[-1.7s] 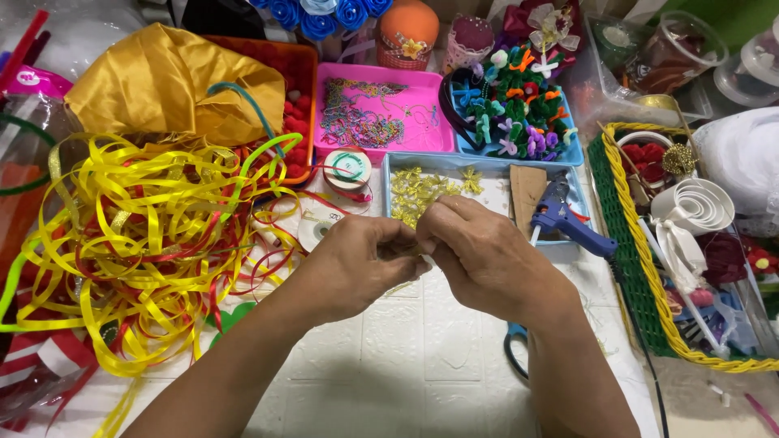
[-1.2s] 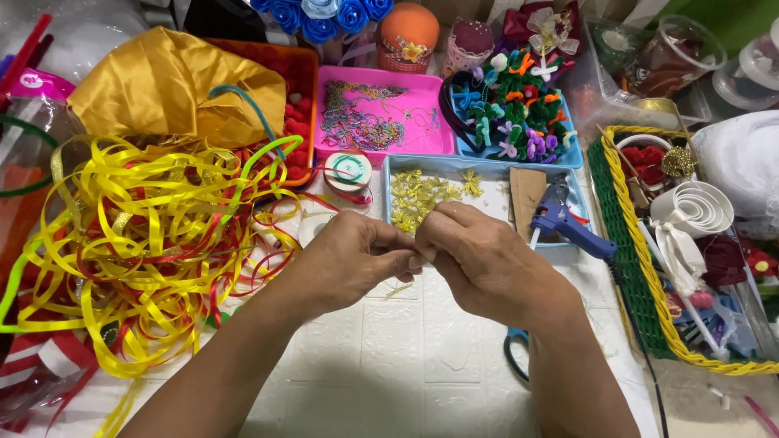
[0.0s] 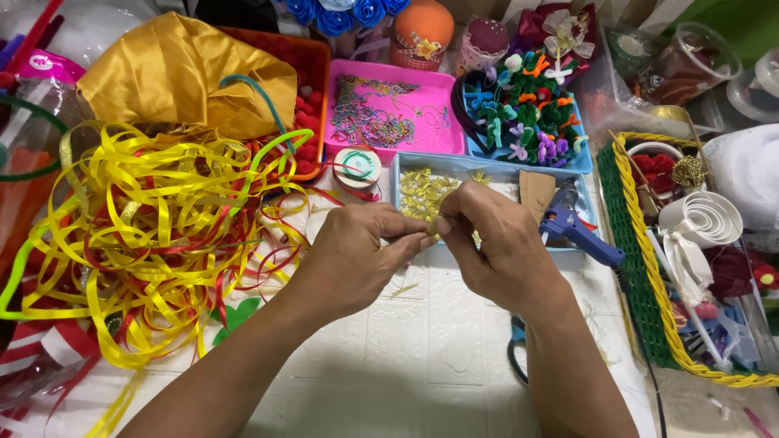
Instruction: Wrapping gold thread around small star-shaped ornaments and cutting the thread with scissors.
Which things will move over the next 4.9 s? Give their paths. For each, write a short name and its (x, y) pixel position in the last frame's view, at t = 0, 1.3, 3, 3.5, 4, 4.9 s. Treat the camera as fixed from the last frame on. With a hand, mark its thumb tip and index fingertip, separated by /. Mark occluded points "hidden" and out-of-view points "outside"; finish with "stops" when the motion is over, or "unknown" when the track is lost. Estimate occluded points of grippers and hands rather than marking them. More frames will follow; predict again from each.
small gold ribbon bow ornament with thread: (435, 229) (433, 216) (429, 213) (426, 210) (427, 214) (434, 219)
left hand: (424, 239)/(437, 226) (420, 225)/(430, 217) (426, 224)/(428, 218) (426, 223)/(425, 220) (421, 226)/(427, 219) (428, 230)/(432, 228)

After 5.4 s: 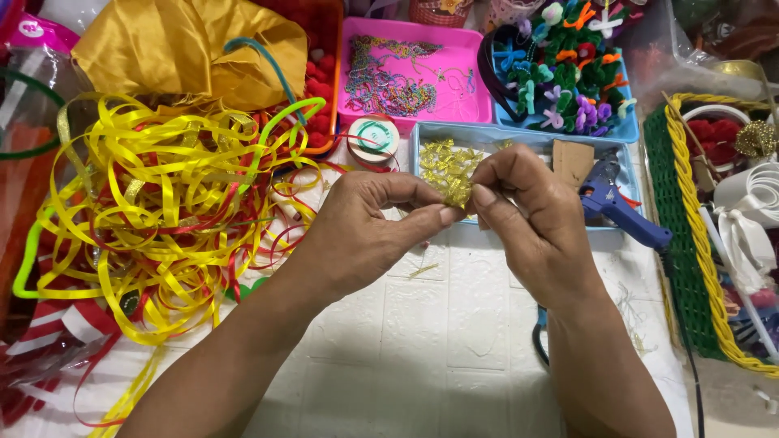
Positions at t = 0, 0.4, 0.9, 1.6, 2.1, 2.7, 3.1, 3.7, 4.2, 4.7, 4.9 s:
small gold ribbon bow ornament with thread: (459, 198) (456, 196) (450, 202) (462, 190) (457, 189) (453, 171) (454, 174) (442, 187) (444, 189) (414, 148) (414, 150)
left hand: (456, 214)/(456, 219) (454, 210)/(448, 222) (442, 213)/(439, 209) (454, 206)/(449, 217) (454, 203)/(450, 212) (452, 185)/(448, 195) (453, 185)/(448, 196) (439, 207)/(439, 214) (434, 194)/(441, 195) (403, 155)/(407, 157) (402, 159)/(403, 165)
right hand: (479, 188)/(478, 194) (470, 198)/(472, 195) (465, 194)/(476, 208) (477, 179)/(481, 176) (489, 165)/(487, 153) (486, 179)/(480, 182) (491, 174)/(488, 152) (460, 190)/(447, 187) (447, 191)/(452, 170) (394, 277)/(350, 251) (389, 274)/(354, 251)

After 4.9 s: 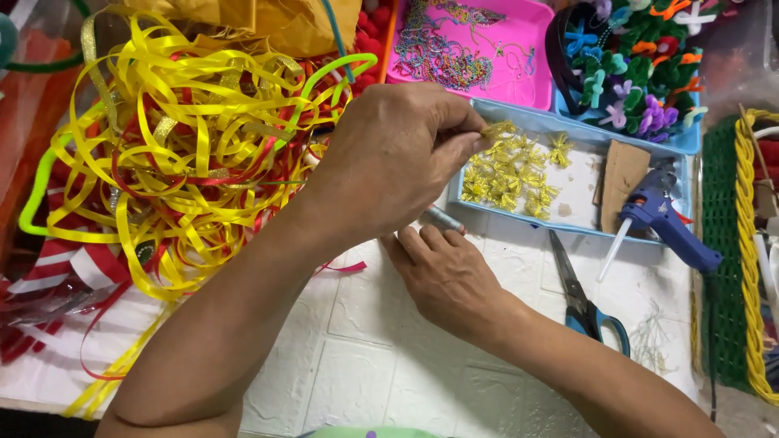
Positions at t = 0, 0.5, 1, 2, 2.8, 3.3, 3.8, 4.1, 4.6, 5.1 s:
small gold ribbon bow ornament with thread: (497, 130) (500, 136) (501, 137) (518, 178) (529, 170) (524, 162) (532, 150) stops
left hand: (482, 139)/(477, 145) (487, 145)/(488, 143) (487, 147)/(490, 141) (511, 184)/(512, 188) (510, 189)/(526, 166) (517, 156)/(518, 158) (525, 156)/(527, 135) (522, 162)/(529, 131) (521, 158)/(525, 130) (522, 145)/(529, 126)
right hand: (422, 258)/(388, 229) (406, 253)/(388, 239) (404, 233)/(388, 232) (662, 295)/(650, 235) (560, 161)/(555, 170) (543, 154)/(545, 173) (550, 147)/(551, 170) (545, 152)/(545, 171) (541, 156)/(544, 177) (541, 156)/(542, 178)

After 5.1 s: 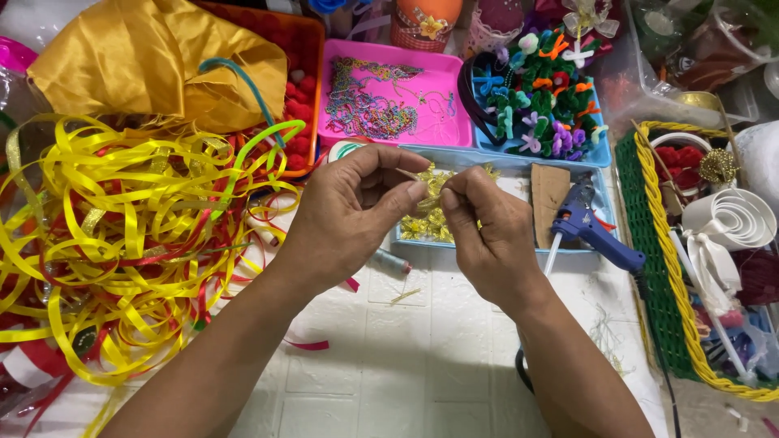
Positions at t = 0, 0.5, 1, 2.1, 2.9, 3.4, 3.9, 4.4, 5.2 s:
small gold ribbon bow ornament with thread: (435, 190) (438, 187) (429, 208) (434, 195) (469, 186) (489, 193) (449, 218) (437, 208) (426, 187)
left hand: (422, 187)/(428, 169) (420, 193)/(430, 167) (422, 222)/(437, 207) (418, 210)/(422, 212) (457, 234)/(440, 211) (452, 230)/(466, 239) (441, 205)/(454, 222) (431, 184)/(450, 210) (427, 201)/(442, 206)
right hand: (446, 193)/(451, 212) (457, 186)/(460, 203) (442, 210)/(441, 224) (432, 209)/(435, 197) (462, 187)/(473, 197) (474, 190)/(484, 198) (457, 209)/(454, 205) (443, 207)/(439, 197) (460, 198)/(437, 187)

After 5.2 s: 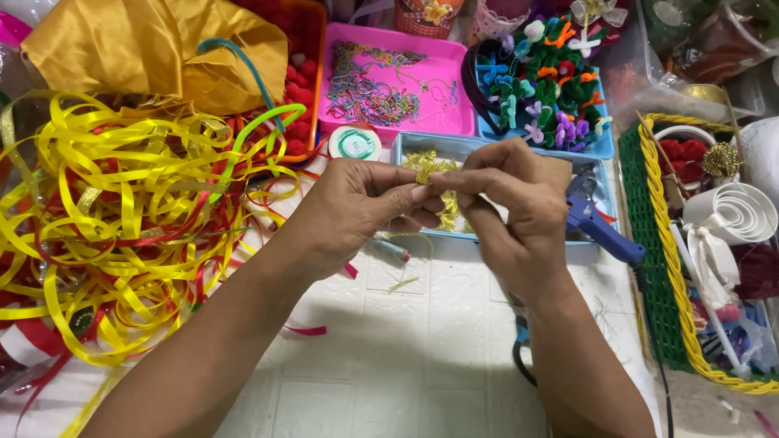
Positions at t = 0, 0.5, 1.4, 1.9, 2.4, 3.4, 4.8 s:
small gold ribbon bow ornament with thread: (426, 174) hidden hidden (352, 257) (344, 247) (338, 252) (334, 250)
left hand: (427, 189)/(442, 195) (448, 231)/(459, 238) (394, 299)/(405, 296) (363, 275)/(374, 256) (360, 259)/(364, 244) (355, 260)/(365, 251) (352, 260)/(361, 254)
right hand: (461, 186)/(438, 175) (444, 215)/(446, 216) (385, 278)/(392, 289) (388, 257)/(386, 255) (359, 280)/(342, 276) (370, 259)/(361, 253) (360, 274)/(359, 275)

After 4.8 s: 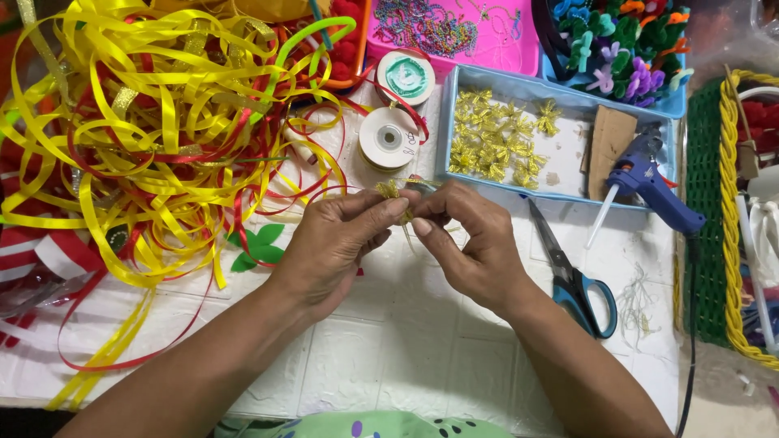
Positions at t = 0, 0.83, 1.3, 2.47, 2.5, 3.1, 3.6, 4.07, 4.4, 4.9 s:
small gold ribbon bow ornament with thread: (388, 191) (394, 195) (411, 218) (402, 202) (401, 202) (409, 206) (407, 211) (401, 202) stops
left hand: (407, 203)/(413, 198) (413, 206)/(418, 199) (424, 235)/(425, 227) (417, 210)/(420, 200) (417, 211)/(420, 200) (418, 217)/(421, 197) (419, 219)/(419, 198) (422, 209)/(422, 198) stops
right hand: (416, 219)/(413, 220) (412, 215)/(415, 223) (422, 220)/(411, 190) (407, 230)/(397, 235) (408, 231)/(397, 235) (421, 222)/(417, 230) (418, 221)/(425, 235) (408, 224)/(415, 235) stops

